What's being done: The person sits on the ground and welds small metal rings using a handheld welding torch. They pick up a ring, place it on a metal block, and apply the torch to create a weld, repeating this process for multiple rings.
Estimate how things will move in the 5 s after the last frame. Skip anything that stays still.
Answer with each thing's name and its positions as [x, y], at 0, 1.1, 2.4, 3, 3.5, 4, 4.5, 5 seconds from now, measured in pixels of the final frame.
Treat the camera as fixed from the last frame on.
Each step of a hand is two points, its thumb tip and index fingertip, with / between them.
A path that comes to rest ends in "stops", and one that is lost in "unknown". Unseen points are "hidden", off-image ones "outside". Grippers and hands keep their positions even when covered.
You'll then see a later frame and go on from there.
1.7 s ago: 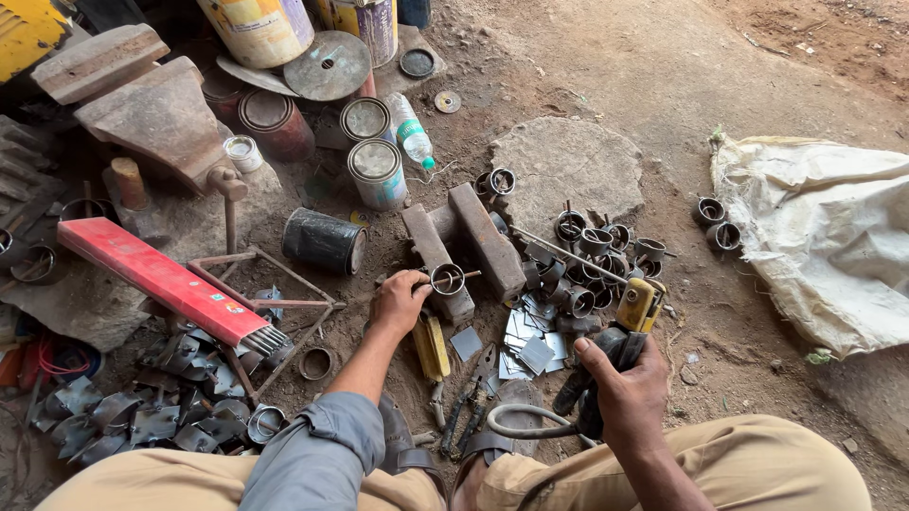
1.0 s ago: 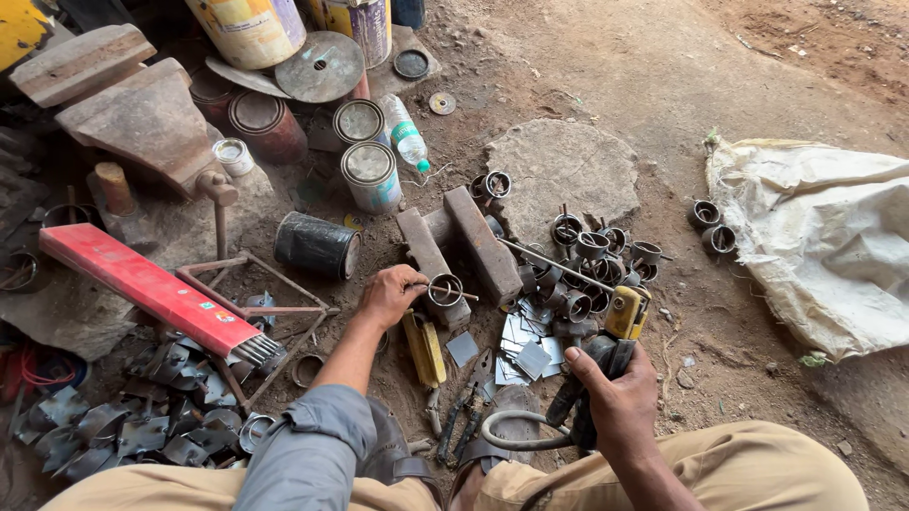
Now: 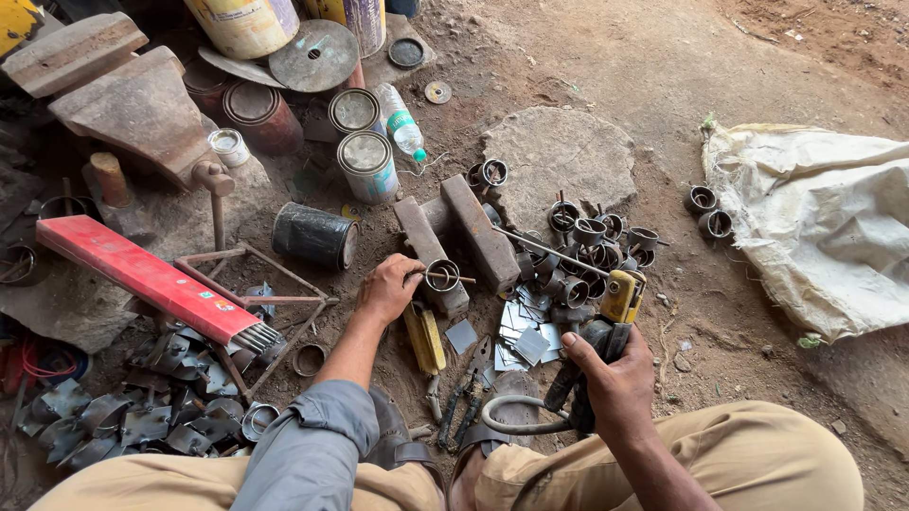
yellow and black welding electrode holder: [608, 329] [543, 408] [549, 482] [563, 491] [560, 498] [551, 500] stops
metal ring with cross pin: [442, 275] [392, 330] [392, 372] stops
left hand: [427, 272]/[427, 264] [376, 324]/[377, 317] [388, 430]/[384, 377] [389, 433]/[390, 382] [383, 438]/[392, 385] [379, 437]/[392, 385] stops
right hand: [572, 337]/[590, 328] [502, 417]/[524, 402] [510, 498]/[530, 482] [522, 505]/[541, 491] outside/[541, 497] outside/[537, 500] outside/[534, 501] [513, 508]/[534, 495]

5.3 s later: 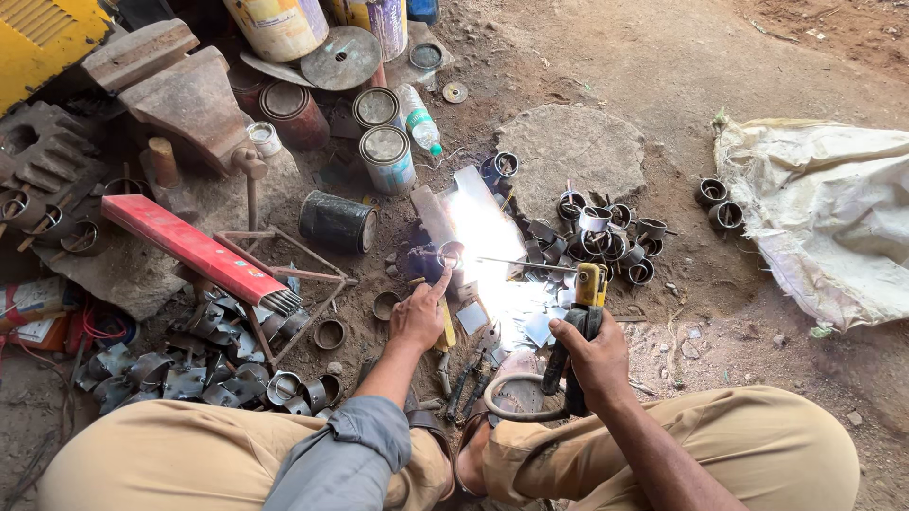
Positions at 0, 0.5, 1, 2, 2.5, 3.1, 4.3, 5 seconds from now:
left hand: [437, 307]/[449, 263] [440, 303]/[451, 260] [438, 308]/[451, 264] [437, 312]/[448, 267] [436, 311]/[446, 265] [436, 311]/[444, 264] [428, 279]/[431, 258] [445, 275]/[419, 218]

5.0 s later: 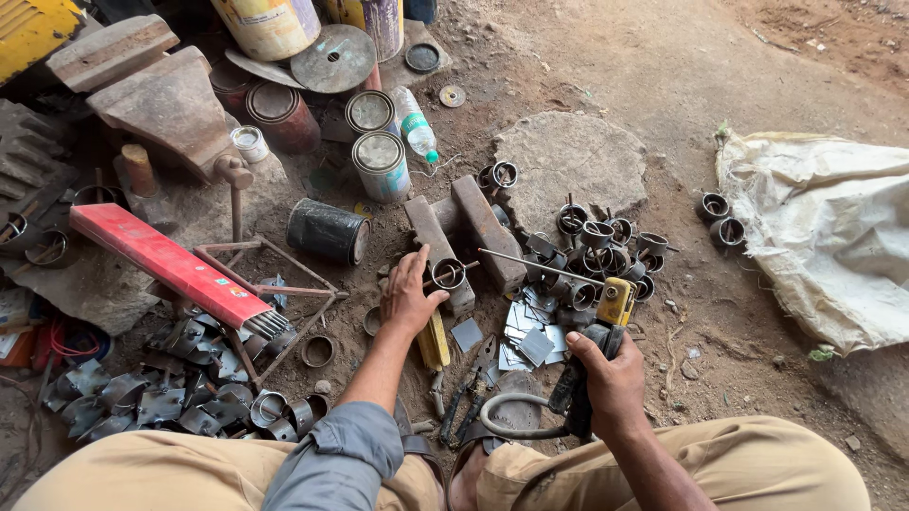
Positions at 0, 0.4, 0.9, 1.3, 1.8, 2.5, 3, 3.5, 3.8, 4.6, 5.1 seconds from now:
yellow and black welding electrode holder: [605, 332] [605, 332] [604, 329] [604, 332] [597, 331] [586, 333] [580, 334] [580, 333] [581, 333] [571, 333] [580, 331]
left hand: [454, 291]/[427, 230] [437, 283]/[431, 291] [453, 283]/[448, 296] [444, 279]/[445, 271] [452, 275]/[448, 275] [435, 269]/[430, 274] [449, 291]/[446, 270] [447, 293]/[444, 268] [444, 289]/[444, 278] [442, 299]/[442, 262] [450, 291]/[432, 303]
right hand: [574, 338]/[584, 336] [574, 339]/[582, 335] [573, 335]/[580, 334] [573, 337]/[580, 334] [565, 339]/[576, 339] [552, 342]/[570, 343] [545, 344]/[562, 344] [546, 344]/[561, 343] [545, 345]/[565, 345] [538, 346]/[556, 345] [547, 343]/[565, 342]

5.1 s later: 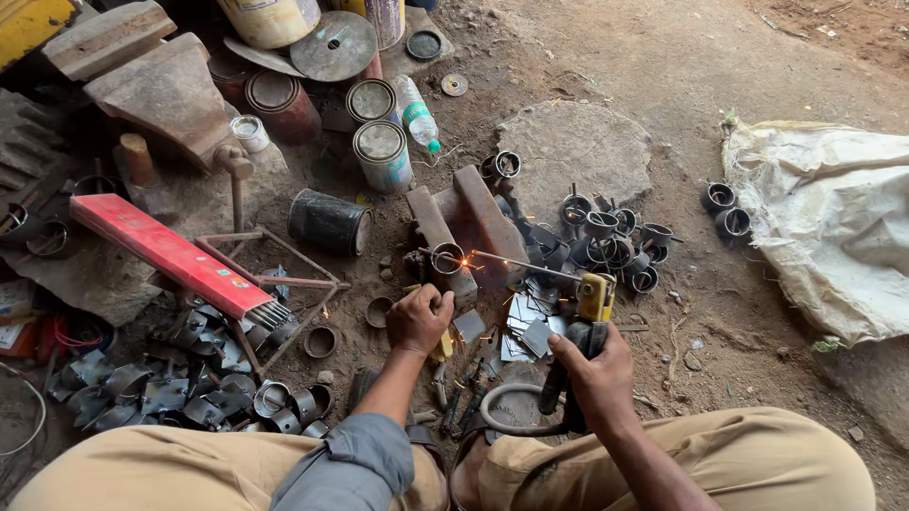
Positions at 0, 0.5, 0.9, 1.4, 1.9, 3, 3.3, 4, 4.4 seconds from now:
yellow and black welding electrode holder: [589, 326] [590, 328] [586, 329] [613, 323] [603, 324] [602, 324] [596, 326] [605, 324] [617, 319]
right hand: [555, 338]/[574, 337] [557, 337]/[572, 334] [553, 338]/[568, 335] [575, 331]/[591, 328] [568, 333]/[587, 334] [565, 335]/[588, 332] [562, 336]/[582, 334] [568, 334]/[588, 331] [581, 327]/[599, 327]

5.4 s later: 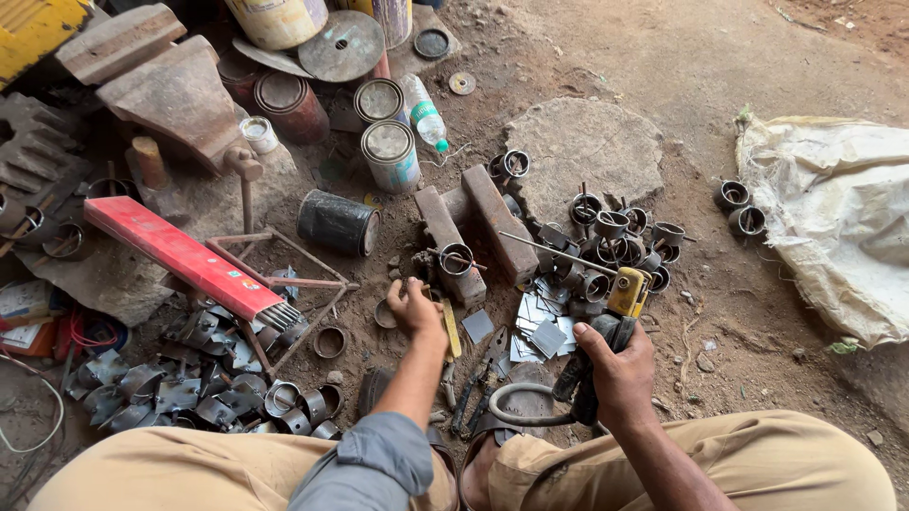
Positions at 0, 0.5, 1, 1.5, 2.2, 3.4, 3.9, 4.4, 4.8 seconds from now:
yellow and black welding electrode holder: [616, 322] [626, 331] [628, 332] [616, 333] [619, 334] [617, 351] [585, 331] [605, 326] [602, 331]
metal ring with cross pin: hidden hidden hidden hidden hidden hidden hidden [399, 243] [448, 273]
left hand: [410, 270]/[404, 272] [395, 284]/[395, 282] [353, 287]/[353, 262] [292, 289]/[296, 268] [106, 248]/[95, 238] [103, 252]/[80, 234] [105, 230]/[92, 219] [387, 254]/[388, 246] [445, 286]/[447, 279]
right hand: [577, 329]/[590, 325] [590, 329]/[612, 332] [595, 331]/[612, 332] [583, 337]/[602, 337] [584, 337]/[602, 337] [582, 362]/[607, 358] [549, 337]/[568, 335] [561, 331]/[582, 327] [562, 337]/[584, 331]

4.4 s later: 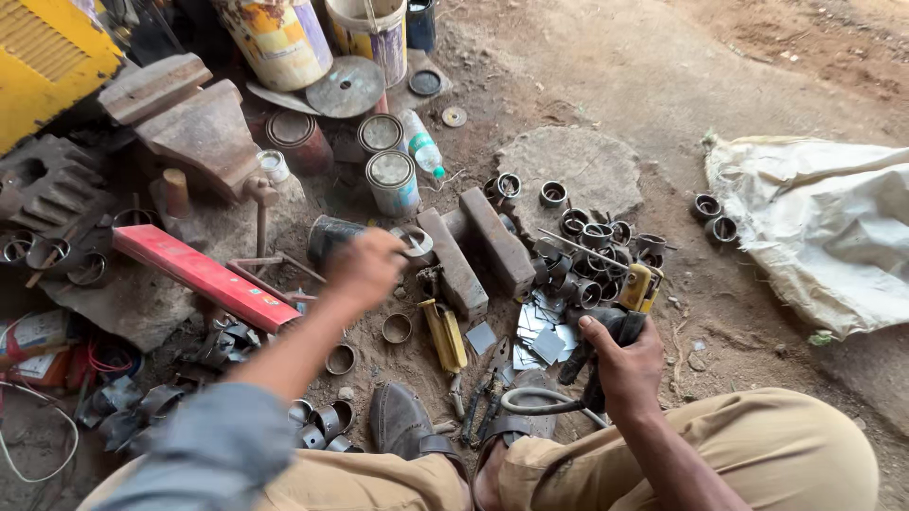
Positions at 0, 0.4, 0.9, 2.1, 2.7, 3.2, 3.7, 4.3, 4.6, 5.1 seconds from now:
yellow and black welding electrode holder: [626, 315] [623, 322] [617, 320] [616, 323] [608, 327] [598, 329] stops
metal ring with cross pin: [413, 246] [460, 279] stops
left hand: [402, 257]/[402, 249] [457, 293]/[459, 285] [440, 277]/[454, 260] [444, 276]/[445, 256] [466, 291]/[465, 285] [460, 291]/[446, 262] [444, 283]/[437, 254] [443, 282]/[438, 263] [446, 276]/[446, 259] [450, 269]/[453, 261]
right hand: [583, 323]/[603, 319] [584, 329]/[604, 324] [579, 331]/[598, 325] [579, 333]/[598, 327] [571, 336]/[588, 332] [564, 342]/[581, 338] [565, 343]/[581, 339] [562, 343]/[577, 340] [568, 342]/[583, 340] [569, 344]/[585, 342]

